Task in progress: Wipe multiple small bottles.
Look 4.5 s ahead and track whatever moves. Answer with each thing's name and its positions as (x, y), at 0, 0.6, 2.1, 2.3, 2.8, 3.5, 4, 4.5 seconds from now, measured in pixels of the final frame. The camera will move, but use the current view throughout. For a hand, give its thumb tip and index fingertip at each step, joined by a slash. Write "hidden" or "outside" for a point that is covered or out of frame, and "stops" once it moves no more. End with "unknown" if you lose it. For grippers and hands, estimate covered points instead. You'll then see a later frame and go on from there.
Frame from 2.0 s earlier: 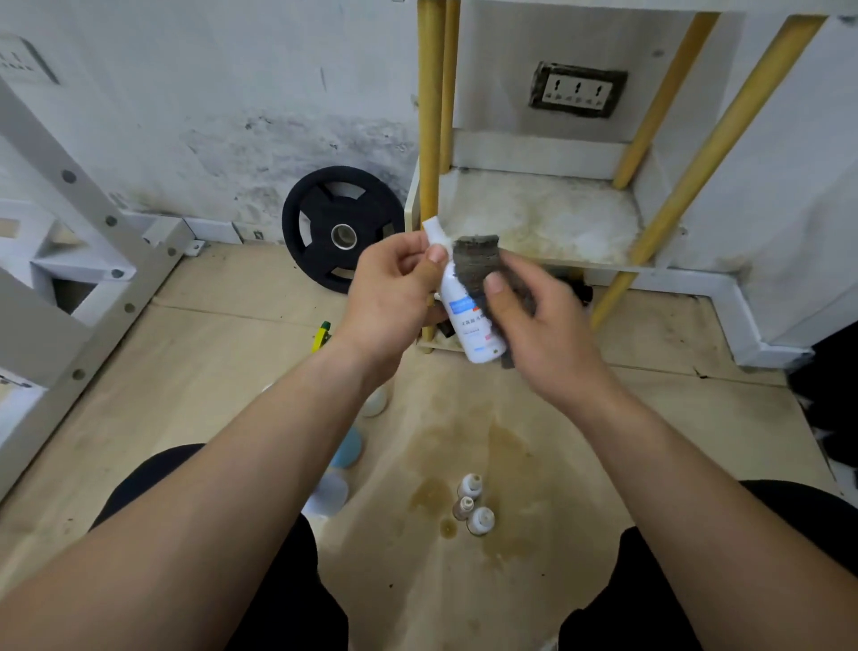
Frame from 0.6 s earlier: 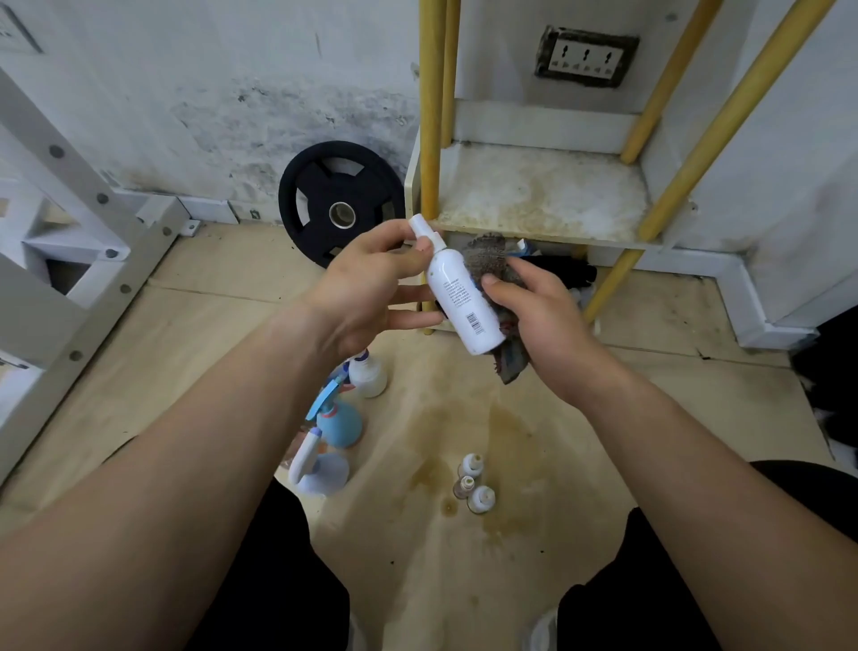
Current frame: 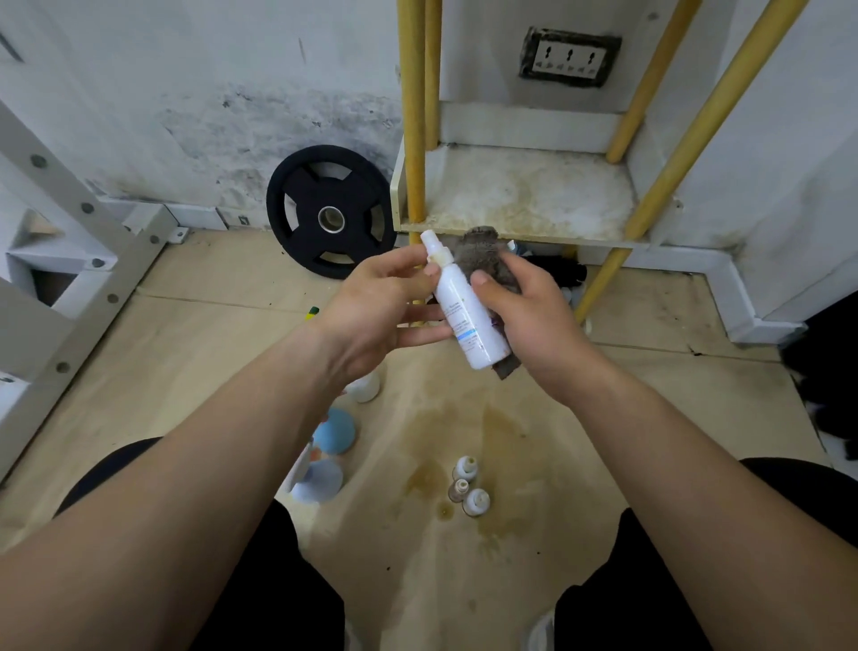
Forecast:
small white spray bottle: (465, 309) (445, 297) (475, 304) (471, 310) (453, 301) (482, 310) (460, 289) (457, 292)
gray-brown cleaning cloth: (488, 275) (464, 278) (512, 263) (497, 265) (484, 280) (523, 270) (491, 296) (488, 287)
left hand: (441, 269)/(454, 264) (433, 267)/(448, 260) (457, 299)/(464, 266) (460, 302)/(467, 265) (481, 290)/(463, 247) (493, 300)/(499, 254) (442, 279)/(459, 246) (460, 283)/(455, 264)
right hand: (473, 271)/(454, 260) (465, 288)/(451, 240) (497, 277)/(484, 248) (491, 284)/(474, 255) (481, 281)/(459, 275) (520, 264)/(493, 254) (491, 295)/(472, 306) (484, 298)/(462, 275)

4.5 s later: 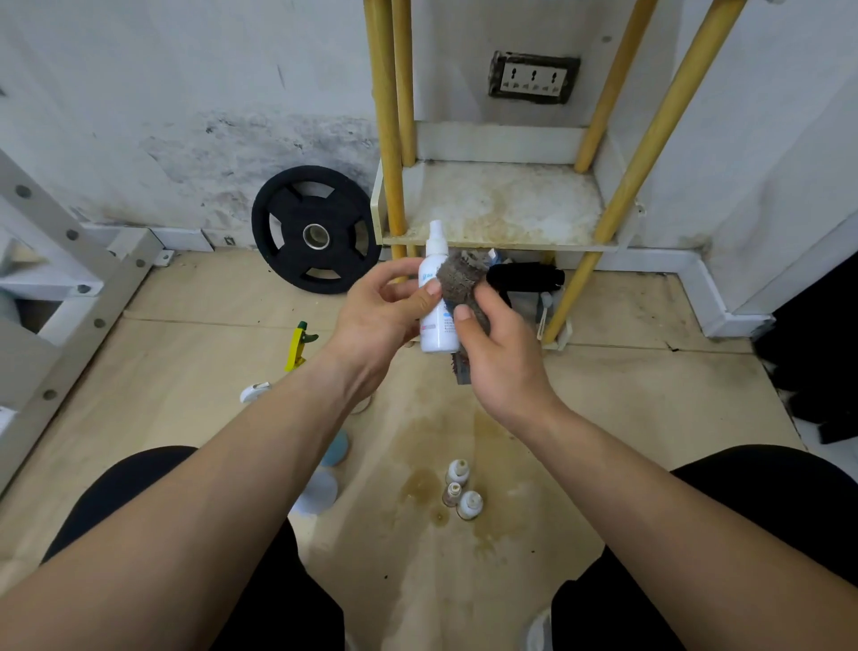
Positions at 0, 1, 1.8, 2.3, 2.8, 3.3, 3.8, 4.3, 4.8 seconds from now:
small white spray bottle: (436, 298) (442, 342) (375, 432) (359, 443) (361, 447) stops
small white spray bottle: (457, 471) (457, 471) (457, 471) (457, 471) (457, 471) (457, 471) (462, 468) (468, 449) (465, 404)
gray-brown cleaning cloth: (463, 291) (510, 297) (423, 433) (412, 484) (407, 485) (508, 452) (527, 468) (498, 423) (507, 399)
left hand: (437, 289)/(433, 272) (451, 334)/(470, 299) (387, 426)/(377, 413) (366, 444)/(362, 453) (360, 450)/(354, 437) (431, 471)/(426, 452) (454, 480)/(472, 465) (472, 447)/(474, 432) (482, 402)/(476, 386)
right hand: (460, 302)/(438, 282) (486, 302)/(481, 265) (399, 428)/(409, 406) (403, 482)/(403, 481) (401, 477)/(400, 476) (498, 449)/(496, 436) (521, 463)/(516, 453) (488, 422)/(485, 412) (491, 369)/(485, 372)

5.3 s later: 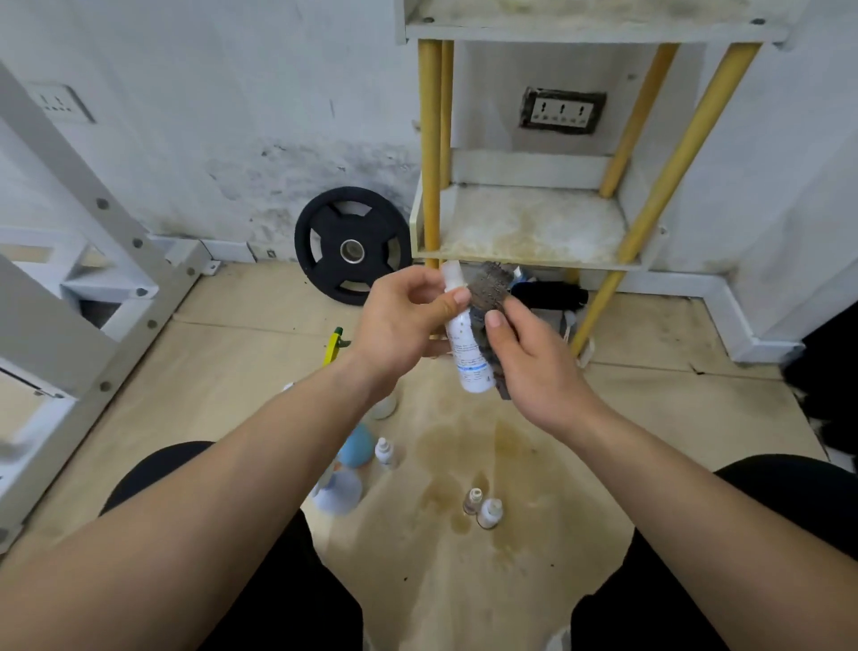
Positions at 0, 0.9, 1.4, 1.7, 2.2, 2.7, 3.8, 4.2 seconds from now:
small white spray bottle: (466, 338) (492, 311) (481, 304) (470, 308) (492, 309) (466, 279) (482, 301) (475, 297)
gray-brown cleaning cloth: (491, 303) (517, 281) (503, 289) (486, 297) (513, 279) (482, 309) (506, 303) (495, 293)
left hand: (464, 293)/(462, 296) (476, 309)/(477, 291) (466, 306)/(471, 291) (475, 305)/(471, 291) (489, 310)/(485, 287) (463, 286)/(463, 262) (469, 298)/(482, 291) (476, 296)/(474, 284)
right hand: (488, 309)/(472, 325) (515, 288)/(498, 265) (502, 301)/(485, 269) (486, 313)/(485, 269) (512, 290)/(496, 258) (481, 320)/(467, 300) (499, 306)/(481, 298) (492, 306)/(477, 275)

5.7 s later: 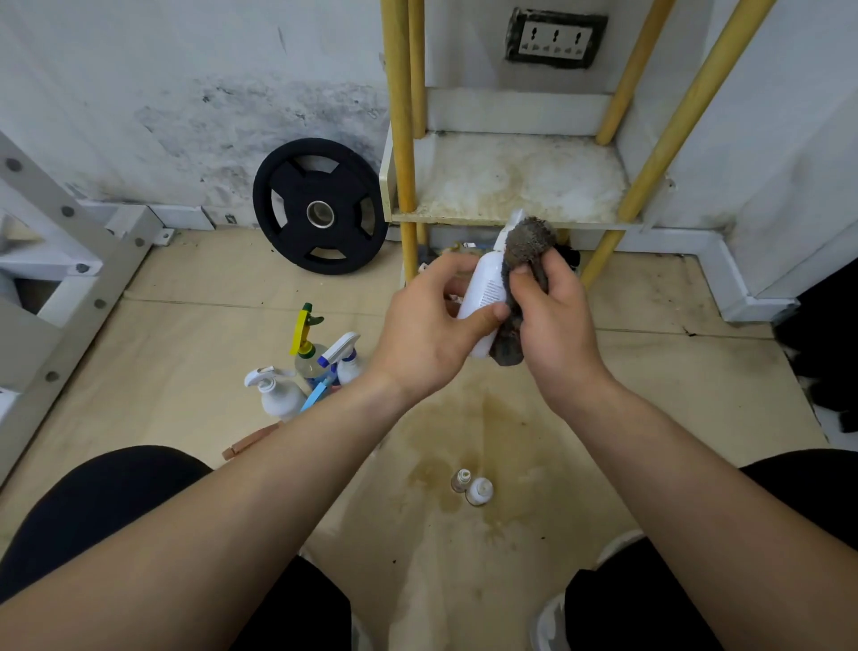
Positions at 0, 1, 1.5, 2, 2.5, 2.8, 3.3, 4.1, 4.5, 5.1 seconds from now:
small white spray bottle: (488, 286) (478, 300) (462, 272) (476, 297) (498, 306) (491, 315) (496, 315) (504, 317) (468, 302) (457, 282)
gray-brown cleaning cloth: (521, 268) (501, 287) (490, 328) (504, 277) (529, 271) (533, 285) (546, 284) (552, 280) (489, 326) (486, 349)
left hand: (497, 299)/(490, 269) (474, 303)/(470, 276) (461, 279)/(459, 248) (483, 306)/(476, 269) (498, 315)/(518, 268) (500, 332)/(515, 264) (474, 309)/(493, 335) (485, 305)/(502, 325) (480, 309)/(474, 294) (474, 293)/(450, 268)
right hand: (515, 264)/(495, 246) (491, 295)/(473, 265) (492, 302)/(469, 295) (495, 285)/(475, 255) (521, 270)/(505, 242) (517, 268)/(520, 248) (536, 256)/(531, 249) (537, 245)/(528, 243) (488, 294)/(466, 272) (499, 303)/(477, 298)

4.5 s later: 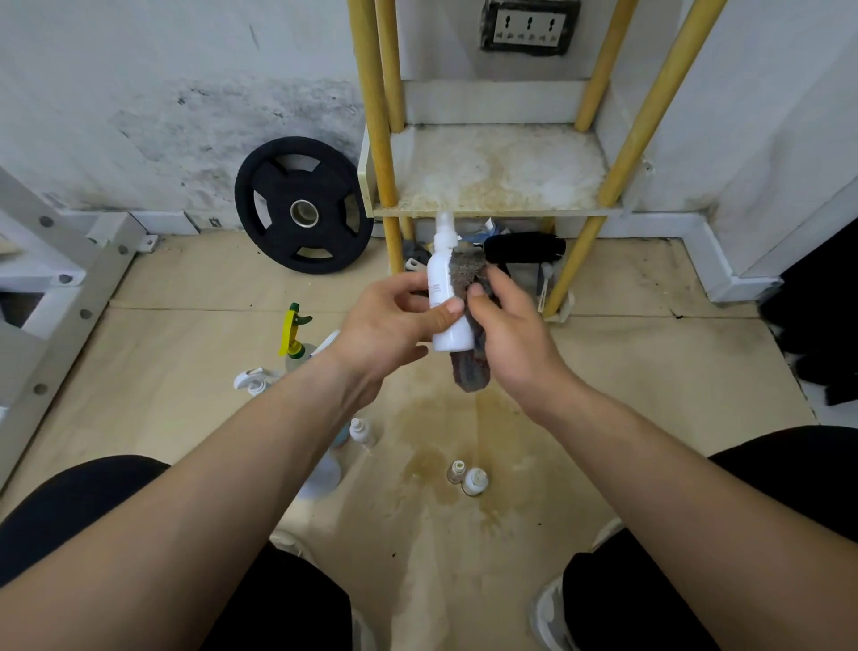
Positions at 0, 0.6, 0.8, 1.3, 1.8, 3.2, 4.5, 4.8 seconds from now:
small white spray bottle: (448, 293) (436, 274) (438, 282) (353, 441) (340, 508) stops
clear spray bottle with purple label: (456, 471) (456, 471) (456, 471) (456, 471) (456, 471) (460, 465) (457, 332) (437, 324)
gray-brown cleaning cloth: (469, 315) (469, 339) (477, 340) (440, 437) (410, 500) (538, 454) (492, 320) (446, 288)
left hand: (459, 300)/(454, 285) (453, 283)/(428, 260) (459, 300)/(436, 276) (370, 452)/(350, 440) (355, 513)/(341, 502) (461, 476)/(465, 458) (457, 323)/(448, 304) (418, 304)/(426, 293)
right hand: (466, 284)/(445, 263) (479, 292)/(457, 289) (474, 295)/(459, 296) (423, 420)/(417, 417) (405, 493)/(400, 494) (534, 442)/(528, 431) (497, 283)/(463, 287) (452, 294)/(432, 260)

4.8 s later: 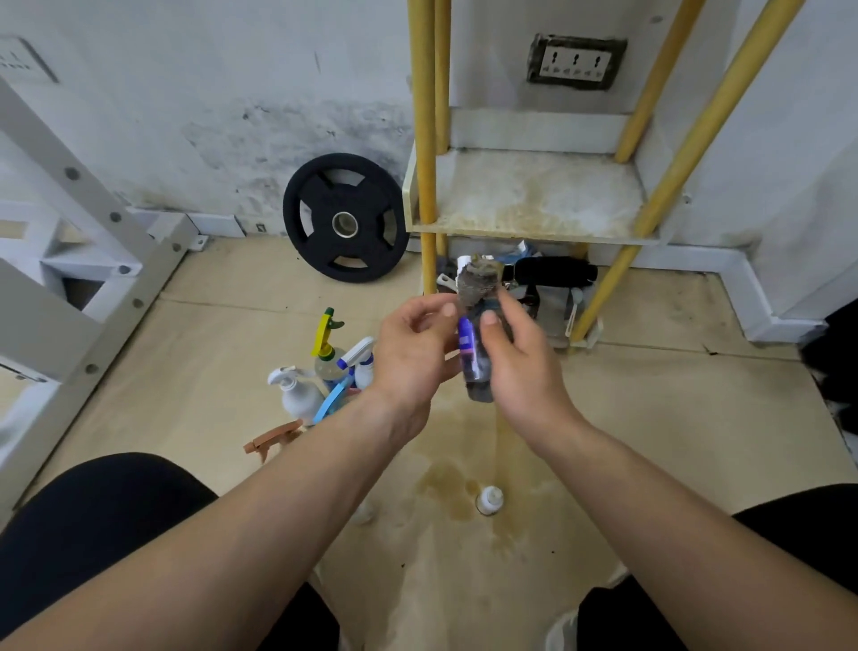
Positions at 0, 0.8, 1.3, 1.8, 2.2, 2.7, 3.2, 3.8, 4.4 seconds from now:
clear spray bottle with purple label: (469, 336) (492, 342) (495, 354) (459, 338) (494, 336) (462, 316) (488, 320) (509, 325) (504, 339)
gray-brown cleaning cloth: (481, 302) (509, 307) (510, 320) (484, 355) (509, 348) (505, 368) (511, 381) (539, 334) (528, 332)
left hand: (452, 315)/(461, 306) (485, 332)/(491, 311) (486, 344)/(495, 325) (455, 324)/(449, 320) (486, 333)/(487, 325) (462, 308)/(456, 299) (492, 323)/(488, 297) (509, 337)/(530, 297) (500, 332)/(501, 314)
right hand: (486, 308)/(469, 274) (507, 312)/(486, 284) (509, 323)/(486, 291) (487, 342)/(460, 335) (506, 329)/(481, 312) (511, 342)/(485, 340) (513, 354)/(495, 350) (550, 308)/(528, 294) (527, 322)/(508, 302)

